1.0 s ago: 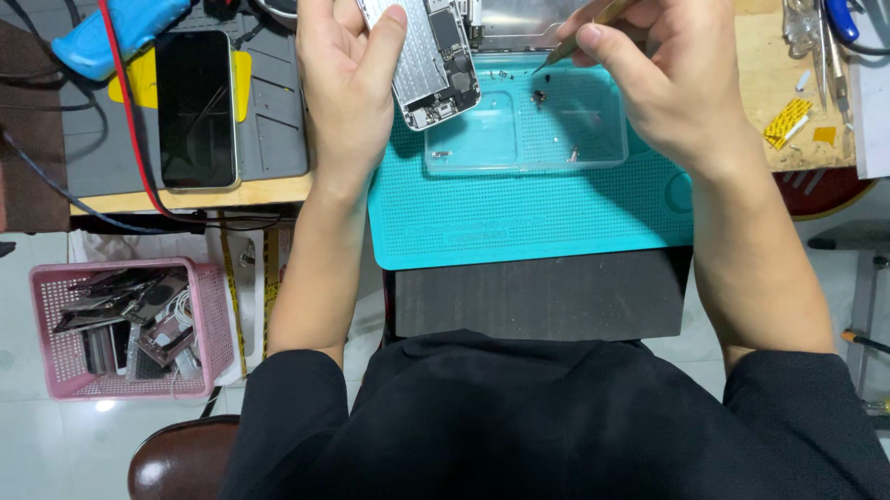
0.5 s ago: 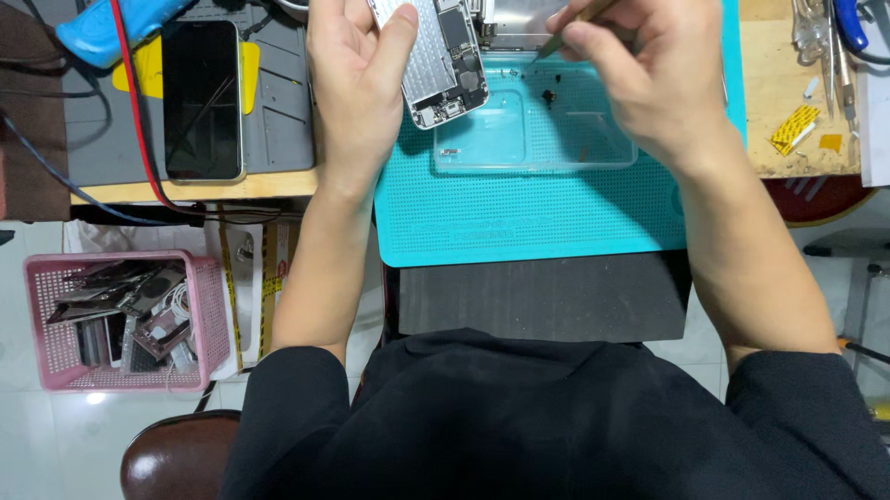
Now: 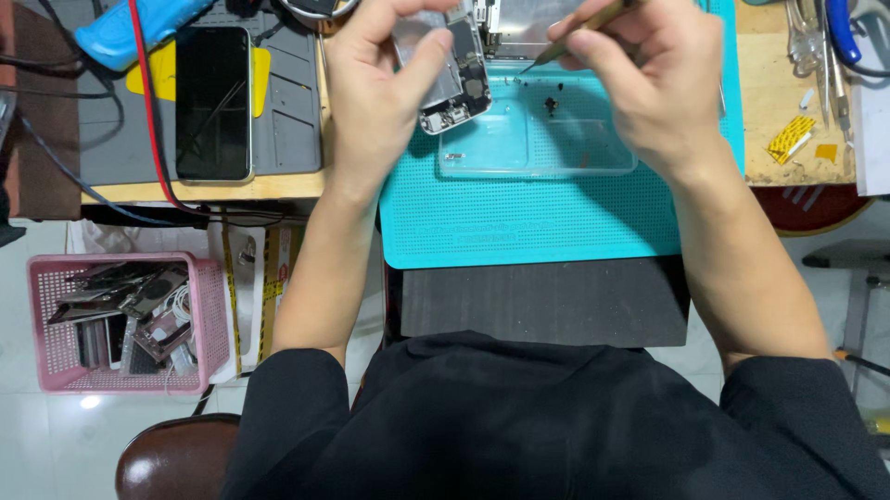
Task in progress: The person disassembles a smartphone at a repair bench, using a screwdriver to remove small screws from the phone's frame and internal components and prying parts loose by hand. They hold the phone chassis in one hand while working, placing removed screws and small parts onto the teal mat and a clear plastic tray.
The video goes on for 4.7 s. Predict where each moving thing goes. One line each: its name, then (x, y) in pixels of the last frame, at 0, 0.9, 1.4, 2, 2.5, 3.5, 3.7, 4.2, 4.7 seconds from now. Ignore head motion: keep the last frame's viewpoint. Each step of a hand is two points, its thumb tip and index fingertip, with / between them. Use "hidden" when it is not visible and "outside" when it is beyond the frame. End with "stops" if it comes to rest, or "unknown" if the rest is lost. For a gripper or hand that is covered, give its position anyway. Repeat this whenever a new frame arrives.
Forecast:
open smartphone chassis: (445, 56) (531, 63) (516, 63) (514, 62) (510, 61) (510, 61) (510, 65) (536, 87) (543, 92)
bronze precision screwdriver: (584, 28) (674, 14) (690, 28) (688, 31) (681, 36) (682, 33) (692, 31) outside outside
left hand: (452, 37)/(448, 10) (558, 99)/(554, 78) (544, 95)/(539, 77) (541, 96)/(536, 78) (545, 99)/(530, 73) (539, 87)/(532, 68) (542, 91)/(535, 52) (530, 94)/(529, 80) (536, 98)/(535, 87)
right hand: (583, 33)/(576, 27) (701, 4)/(692, 3) (685, 33)/(698, 19) (669, 33)/(691, 22) (660, 42)/(683, 29) (660, 36)/(685, 26) (671, 34)/(697, 23) outside outside

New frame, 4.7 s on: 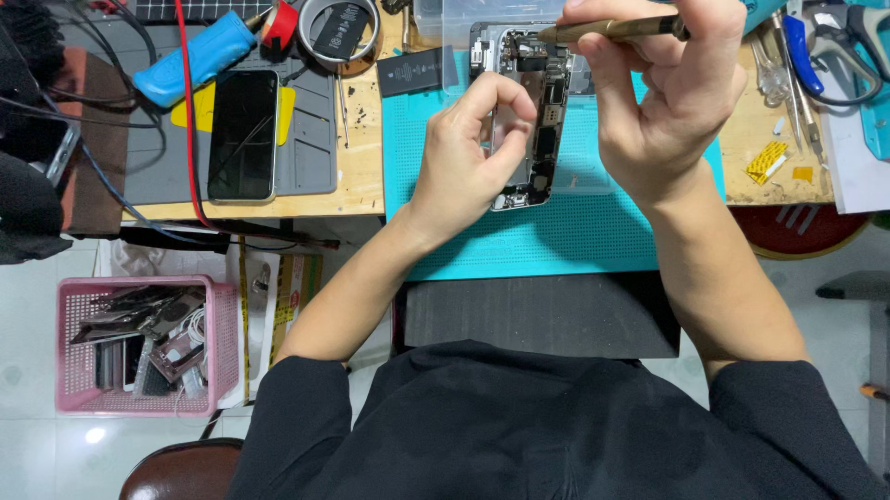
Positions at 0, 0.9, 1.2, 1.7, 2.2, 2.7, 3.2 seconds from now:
open smartphone chassis: (530, 119) (537, 125) (535, 122) (531, 124) (502, 102) (422, 88) (446, 93)
bronze precision screwdriver: (615, 29) (607, 2) outside (595, 5) (629, 16) (572, 108) (570, 111)
left hand: (524, 125)/(522, 115) (522, 134)/(524, 129) (524, 131)/(523, 126) (521, 131)/(518, 128) (492, 111)/(490, 74) (404, 61)/(392, 7) (426, 67)/(410, 3)
right hand: (589, 25)/outside (591, 11)/outside (590, 14)/outside (587, 12)/outside (659, 4)/(658, 1) (553, 124)/(551, 107) (548, 121)/(556, 106)

